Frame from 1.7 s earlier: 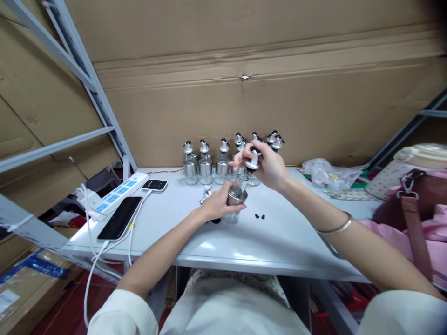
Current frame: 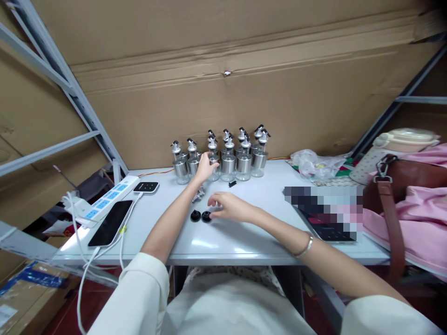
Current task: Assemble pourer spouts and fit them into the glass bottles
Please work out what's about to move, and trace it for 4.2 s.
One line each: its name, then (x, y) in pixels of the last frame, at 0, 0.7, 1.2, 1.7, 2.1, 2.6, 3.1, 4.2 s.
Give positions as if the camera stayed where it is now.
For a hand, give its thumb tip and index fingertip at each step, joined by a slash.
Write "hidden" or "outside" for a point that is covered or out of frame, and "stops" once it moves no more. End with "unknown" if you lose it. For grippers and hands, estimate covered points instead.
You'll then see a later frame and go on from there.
silver spout body: (202, 190) (197, 186) (213, 180) (224, 187) (223, 191) (224, 190) (225, 189) (216, 181)
small black spout cap: (246, 210) (246, 210) (246, 210) (246, 210) (244, 208) (231, 185) (230, 184) hidden
left hand: (217, 165)/(212, 154) (196, 184)/(199, 183) (209, 186)/(210, 186) (223, 200)/(226, 190) (224, 203)/(223, 196) (223, 201)/(223, 193) (222, 199)/(224, 191) (215, 192)/(220, 185)
right hand: (212, 216)/(210, 210) (203, 189)/(199, 188) (215, 181)/(217, 176) (225, 190)/(223, 184) (248, 215)/(246, 211) (235, 189)/(235, 188) (232, 184)/(232, 181) (237, 187)/(234, 189)

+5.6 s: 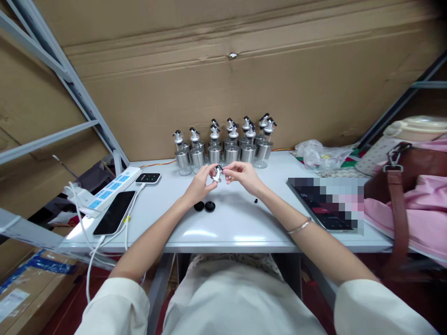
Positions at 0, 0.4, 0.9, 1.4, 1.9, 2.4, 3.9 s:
silver spout body: (217, 174) (215, 174) (216, 177) (217, 172) (229, 164) (223, 166) (217, 158)
black spout lever: (220, 168) (220, 170) (222, 173) (221, 166) (235, 157) (233, 162) (223, 154)
round black stopper: (210, 207) (210, 207) (210, 207) (210, 207) (210, 201) (214, 166) (210, 161)
left hand: (213, 181)/(219, 167) (211, 183)/(218, 167) (212, 185)/(220, 169) (215, 179)/(221, 165) (215, 201)/(216, 199) (213, 170)/(208, 167) (208, 165)/(206, 163)
right hand: (222, 172)/(224, 173) (224, 175)/(225, 173) (224, 179)/(221, 174) (222, 173)/(220, 172) (235, 161)/(230, 158) (232, 165)/(229, 161) (222, 148)/(219, 149)

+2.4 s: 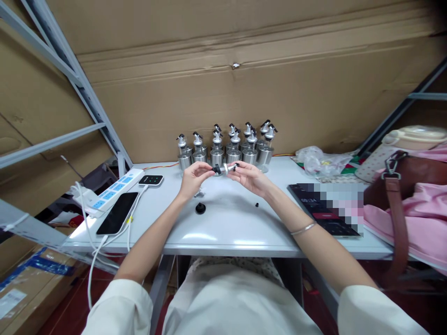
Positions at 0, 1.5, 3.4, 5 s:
silver spout body: (226, 169) (220, 162) (200, 133) hidden
black spout lever: (235, 166) (226, 158) (200, 127) hidden
left hand: (215, 173)/(211, 170) (211, 169)/(209, 166) (176, 158)/(176, 154) (183, 161)/(183, 157)
right hand: (234, 169)/(231, 165) (225, 153)/(222, 154) (195, 126)/(198, 127) unknown

